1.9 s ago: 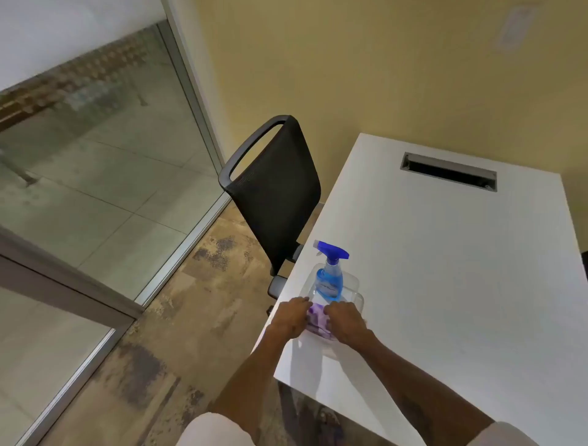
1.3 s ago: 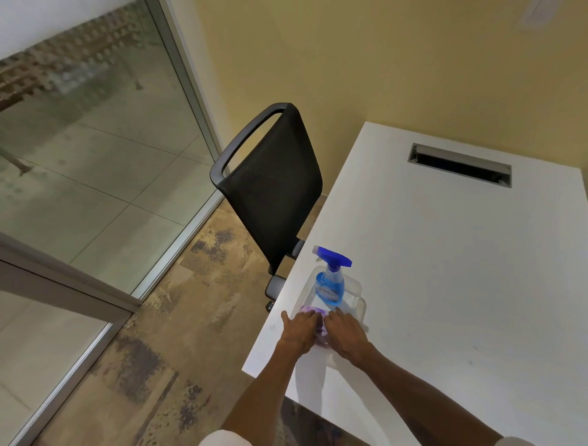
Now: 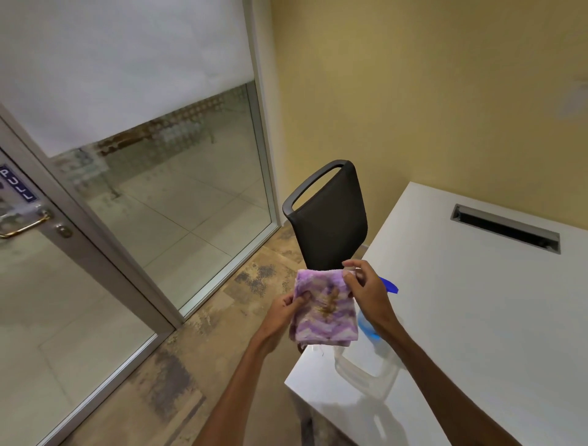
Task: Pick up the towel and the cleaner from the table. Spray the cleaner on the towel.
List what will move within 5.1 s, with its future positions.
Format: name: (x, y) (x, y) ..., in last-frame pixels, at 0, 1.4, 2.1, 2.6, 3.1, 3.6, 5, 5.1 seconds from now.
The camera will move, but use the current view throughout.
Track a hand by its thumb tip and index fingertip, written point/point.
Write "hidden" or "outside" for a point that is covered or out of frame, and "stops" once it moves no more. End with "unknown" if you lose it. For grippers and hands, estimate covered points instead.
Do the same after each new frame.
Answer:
purple and white zigzag towel: (325, 307) (289, 277) (267, 277) (234, 278) (208, 283) (198, 283) (182, 268) (191, 266)
blue spray cleaner bottle: (370, 322) (374, 313) (354, 315) (288, 336) (270, 348) (269, 346) (275, 326) (281, 329)
left hand: (308, 294)/(312, 302) (269, 267)/(277, 267) (245, 270)/(253, 270) (214, 271)/(226, 268) (185, 276)/(198, 273) (167, 278)/(182, 272) (151, 263)/(168, 260) (158, 261)/(175, 257)
right hand: (344, 271)/(346, 264) (382, 303)/(380, 301) (340, 283)/(343, 280) (254, 302)/(259, 304) (221, 306)/(229, 303) (219, 303)/(225, 306) (224, 280)/(235, 287) (229, 282)/(239, 286)

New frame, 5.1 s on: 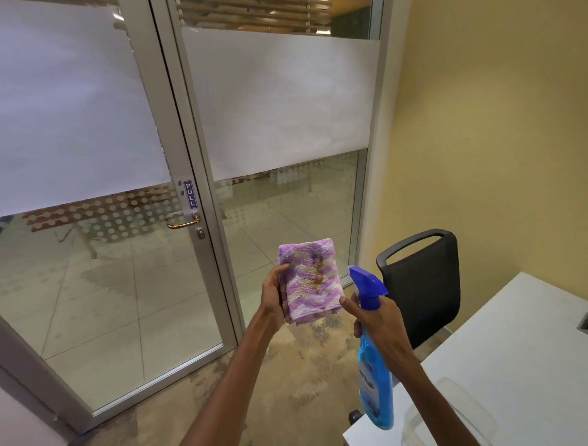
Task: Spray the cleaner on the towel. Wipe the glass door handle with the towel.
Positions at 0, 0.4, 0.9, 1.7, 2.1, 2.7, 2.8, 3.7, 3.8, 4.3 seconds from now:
purple and white zigzag towel: (311, 280) (338, 290) (372, 294) (411, 332) (407, 332) (406, 326) (404, 324) (354, 296) (340, 297) (285, 307)
blue spray cleaner bottle: (374, 360) (399, 362) (432, 363) (496, 392) (494, 390) (487, 395) (484, 397) (484, 397) (484, 397) hidden
left hand: (290, 269)/(300, 270) (319, 277)/(328, 278) (351, 280)/(360, 283) (390, 314)/(396, 317) (385, 314)/(394, 317) (383, 308)/(391, 310) (381, 307)/(390, 309) (338, 284)/(347, 284) (325, 283)/(334, 283) (262, 298)/(267, 295)
right hand: (344, 300)/(351, 307) (364, 302)/(369, 307) (406, 312)/(411, 317) (475, 368)/(458, 356) (503, 381)/(473, 368) (483, 383)/(479, 352) (487, 389)/(485, 348) (372, 285)/(359, 287) (358, 285)/(348, 289) (297, 292)/(285, 296)

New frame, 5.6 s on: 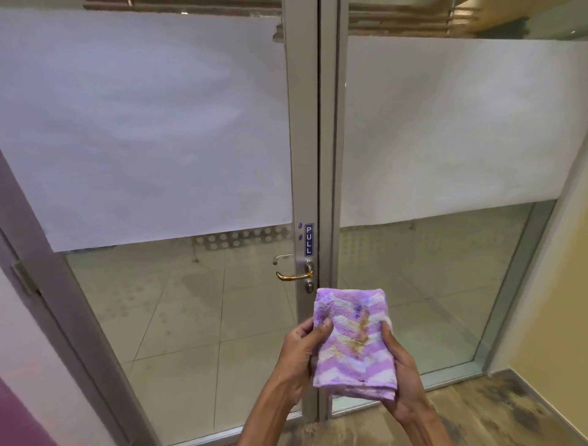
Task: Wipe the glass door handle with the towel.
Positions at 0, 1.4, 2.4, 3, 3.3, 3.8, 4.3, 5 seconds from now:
purple and white zigzag towel: (354, 342) (324, 215) (317, 223) (315, 245) (317, 250) (316, 253) (303, 271) (293, 263)
left hand: (336, 327)/(336, 323) (304, 178)/(310, 162) (301, 181)/(307, 166) stops
right hand: (371, 325)/(343, 327) (318, 215)/(332, 205) (296, 228)/(301, 211) (298, 259)/(294, 242) (300, 262)/(294, 251) (302, 257)/(295, 254) (292, 260)/(292, 264) (270, 270)/(267, 275)

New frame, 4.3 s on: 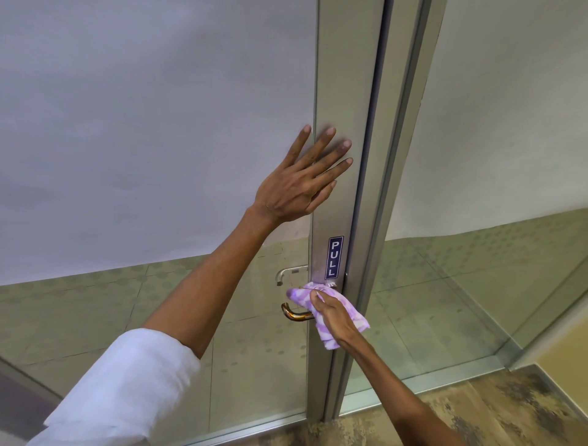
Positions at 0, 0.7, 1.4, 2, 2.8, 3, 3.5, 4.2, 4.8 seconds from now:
purple and white zigzag towel: (323, 311) (309, 303) (311, 302) (338, 310) (323, 324) (298, 330) (292, 330) (287, 330) (272, 344)
right hand: (308, 296)/(306, 294) (272, 317)/(268, 320) (295, 335)/(298, 345) (326, 321)/(313, 313) (337, 305)/(308, 313) (316, 309)/(293, 317) (306, 306)/(285, 310) (298, 306)/(278, 310) (287, 313)/(260, 326)

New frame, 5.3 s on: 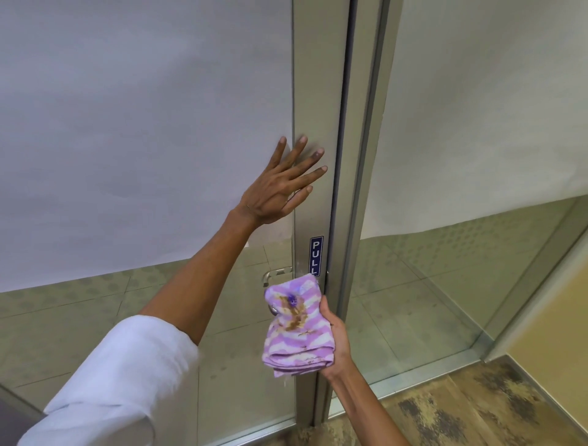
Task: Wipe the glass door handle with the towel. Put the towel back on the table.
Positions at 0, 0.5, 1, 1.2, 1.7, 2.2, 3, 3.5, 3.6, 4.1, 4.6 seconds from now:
purple and white zigzag towel: (298, 326) (329, 317) (352, 321) (361, 340) (350, 418) outside hidden hidden hidden hidden hidden
left hand: (310, 182)/(323, 161) (319, 202)/(319, 170) (316, 300)/(340, 306) (357, 343)/(347, 328) (321, 436)/(318, 382) outside unknown
right hand: (311, 300)/(285, 309) (347, 289)/(312, 296) (375, 292)/(336, 300) (386, 307)/(346, 317) (394, 439)/(376, 365) outside unknown

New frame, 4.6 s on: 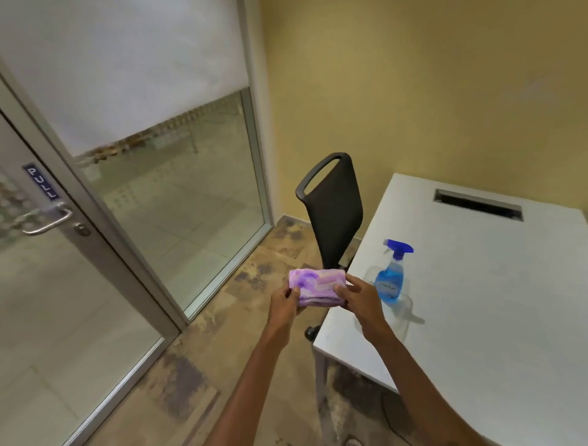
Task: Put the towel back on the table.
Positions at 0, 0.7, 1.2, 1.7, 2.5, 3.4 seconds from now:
purple and white zigzag towel: (317, 287) (385, 283) (389, 292) (384, 302) (380, 307) (376, 302)
left hand: (300, 286)/(306, 284) (367, 275)/(366, 275) (374, 284)/(369, 278) (373, 292)/(375, 294) (379, 303)/(372, 299) (371, 311)/(374, 303)
right hand: (334, 280)/(334, 279) (399, 290)/(408, 284) (398, 298)/(405, 296) (394, 302)/(400, 299) (382, 312)/(391, 303) (381, 311)/(382, 304)

